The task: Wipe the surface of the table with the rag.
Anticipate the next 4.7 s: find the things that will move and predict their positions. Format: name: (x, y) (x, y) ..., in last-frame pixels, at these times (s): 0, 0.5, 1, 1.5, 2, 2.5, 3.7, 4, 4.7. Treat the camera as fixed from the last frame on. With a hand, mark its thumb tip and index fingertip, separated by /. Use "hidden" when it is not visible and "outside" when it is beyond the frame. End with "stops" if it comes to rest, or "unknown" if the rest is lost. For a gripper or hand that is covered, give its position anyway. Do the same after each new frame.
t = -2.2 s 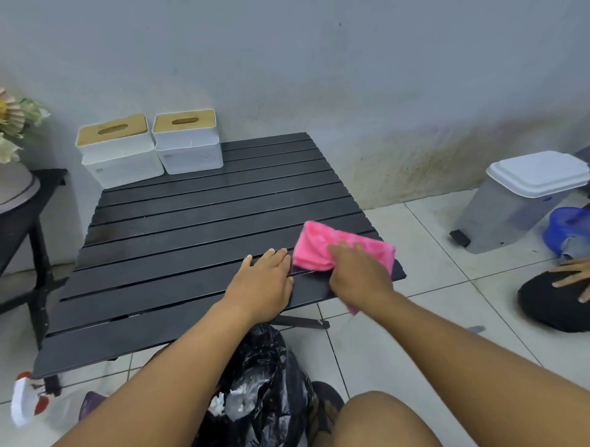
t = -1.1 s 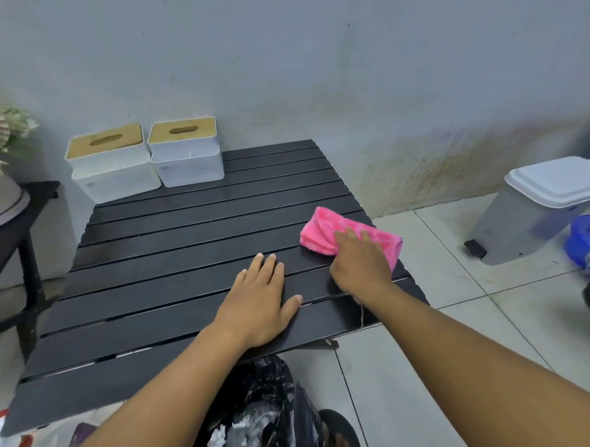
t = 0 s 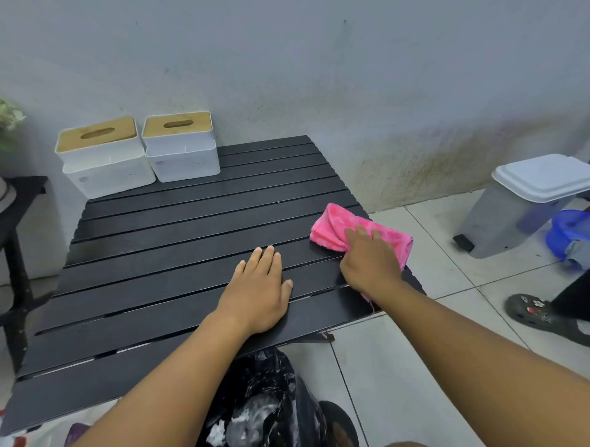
pink rag: (360, 235) (371, 254) (367, 268) (336, 279) (339, 250) (330, 236) (336, 285) (349, 244) (340, 197)
left hand: (288, 278)/(276, 249) (289, 279)/(277, 250) (291, 278)/(277, 250) (287, 279)/(278, 251) (290, 278)/(278, 250) (290, 279)/(277, 249) (288, 280)/(280, 254) (293, 280)/(277, 250) (279, 231)/(270, 212)
right hand: (355, 258)/(347, 236) (365, 279)/(358, 255) (363, 292)/(354, 260) (329, 307)/(316, 272) (328, 272)/(322, 241) (317, 252)/(315, 227) (323, 311)/(320, 272) (338, 261)/(335, 237) (336, 215)/(331, 200)

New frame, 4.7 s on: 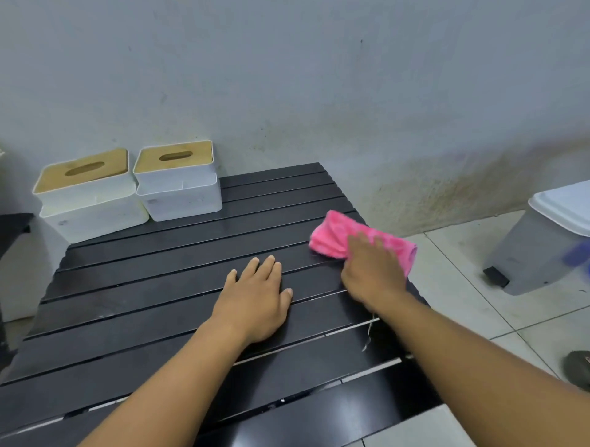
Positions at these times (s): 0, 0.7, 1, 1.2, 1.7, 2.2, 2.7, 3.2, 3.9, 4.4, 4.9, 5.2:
pink rag: (362, 241) (341, 229) (310, 240) (336, 205) (286, 187) (261, 182) (261, 184) (275, 200) (164, 245) (131, 249) (96, 257) (117, 243)
left hand: (289, 287)/(278, 259) (286, 285)/(276, 260) (269, 265)/(260, 242) (271, 261)/(259, 241) (258, 254)/(244, 229) (254, 256)/(242, 230) (253, 255)/(241, 231) (202, 255)/(195, 235) (113, 285)/(110, 284) (56, 286)/(54, 300) (25, 312)/(53, 285) (31, 311)/(49, 287)
right hand: (359, 264)/(350, 243) (326, 252)/(326, 232) (306, 260)/(298, 239) (331, 223)/(324, 212) (286, 200)/(279, 191) (253, 197)/(233, 182) (254, 201)/(233, 187) (271, 219)/(256, 212) (153, 264)/(135, 248) (122, 271)/(100, 252) (92, 282)/(64, 261) (109, 268)/(89, 247)

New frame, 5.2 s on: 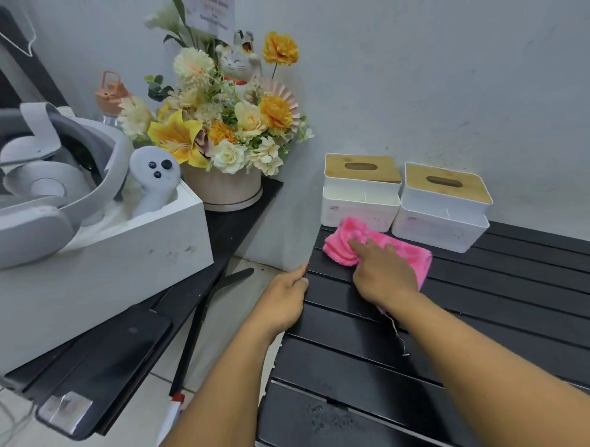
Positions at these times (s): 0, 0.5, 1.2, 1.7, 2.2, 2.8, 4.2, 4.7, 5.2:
pink rag: (377, 247) (361, 254) (352, 286) (330, 244) (349, 254) (363, 255) (464, 280) (349, 277) (397, 281)
left hand: (305, 277)/(311, 260) (304, 287)/(311, 269) (305, 289)/(319, 278) (302, 290)/(306, 272) (301, 288)/(310, 269) (299, 287)/(310, 266) (300, 281)/(309, 261) (304, 282)/(325, 282) (301, 284)/(312, 266)
right hand: (365, 267)/(347, 239) (350, 275)/(334, 246) (345, 309)/(322, 274) (331, 258)/(308, 237) (339, 274)/(323, 245) (348, 275)/(337, 245) (457, 292)/(438, 266) (343, 295)/(320, 270) (385, 291)/(367, 268)

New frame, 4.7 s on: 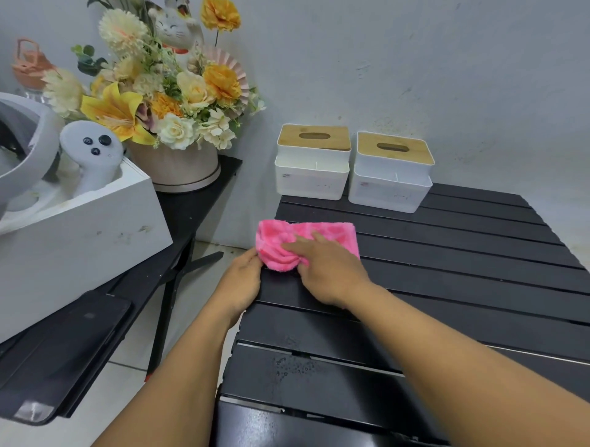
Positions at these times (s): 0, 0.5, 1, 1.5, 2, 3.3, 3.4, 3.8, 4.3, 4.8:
pink rag: (307, 242) (352, 241) (369, 272) (345, 219) (328, 229) (371, 242) (324, 249) (378, 270) (320, 311) (341, 294)
left hand: (265, 251)/(285, 249) (262, 254)/(272, 236) (261, 254)/(272, 238) (261, 255)/(273, 237) (260, 254)/(267, 237) (260, 254)/(265, 240) (261, 257)/(274, 250) (256, 270)/(271, 261) (241, 312)/(258, 327) (247, 307)/(259, 317)
right hand: (302, 259)/(280, 239) (341, 252)/(324, 232) (367, 291)/(339, 265) (337, 230)/(322, 210) (318, 246)/(305, 223) (357, 257)/(343, 232) (317, 267)/(297, 243) (371, 292)/(349, 262) (317, 331)/(287, 300) (328, 318)/(311, 278)

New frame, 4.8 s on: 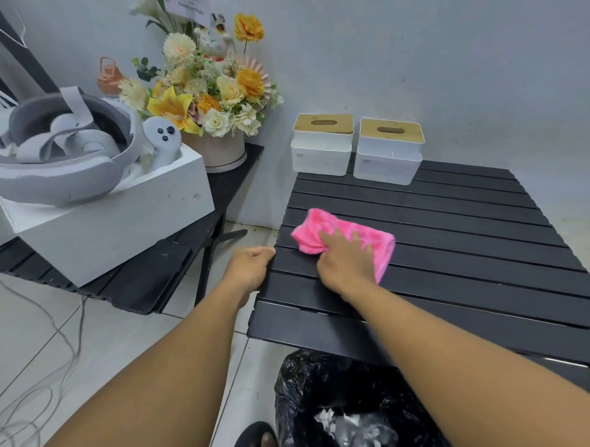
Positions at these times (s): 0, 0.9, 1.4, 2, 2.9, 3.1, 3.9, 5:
pink rag: (343, 240) (423, 226) (310, 227) (313, 243) (319, 252) (340, 281) (325, 294) (306, 273)
left hand: (274, 248)/(282, 256) (271, 245)/(280, 240) (273, 248)/(283, 249) (271, 257)/(284, 255) (271, 253)/(282, 250) (269, 256)/(278, 249) (269, 254)/(274, 246) (260, 286)/(272, 287)
right hand: (333, 255)/(321, 229) (412, 238)/(400, 214) (307, 238)/(289, 220) (306, 255)/(288, 235) (313, 269)/(293, 247) (339, 303)/(312, 279) (318, 318)/(297, 286) (295, 293)/(277, 265)

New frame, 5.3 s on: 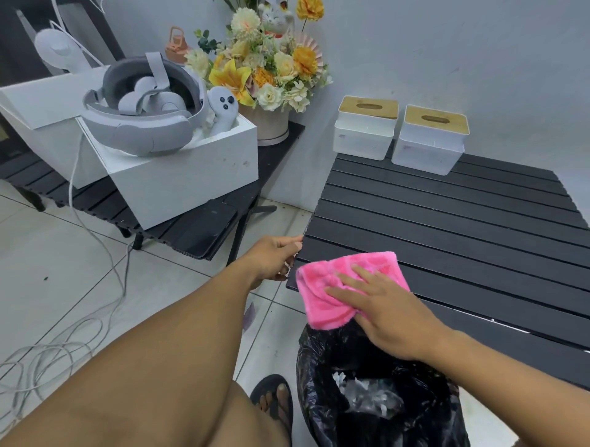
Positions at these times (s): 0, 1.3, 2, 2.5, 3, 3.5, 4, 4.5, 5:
pink rag: (350, 285) (342, 286) (344, 219) (375, 282) (344, 234) (413, 263) (379, 286) (402, 278) (464, 277)
left hand: (300, 245)/(306, 237) (301, 245)/(308, 238) (298, 245)/(307, 240) (299, 244)/(306, 237) (301, 244)/(310, 249) (297, 242)/(307, 237) (304, 247)/(314, 251) (309, 251)/(312, 251) (337, 261)/(317, 237)
right hand: (353, 310)/(327, 285) (333, 306)/(314, 278) (336, 236)/(322, 212) (380, 302)/(351, 277) (334, 251)/(319, 227) (406, 281)/(388, 253) (371, 304)/(354, 270) (387, 295)/(374, 262) (449, 292)/(435, 263)

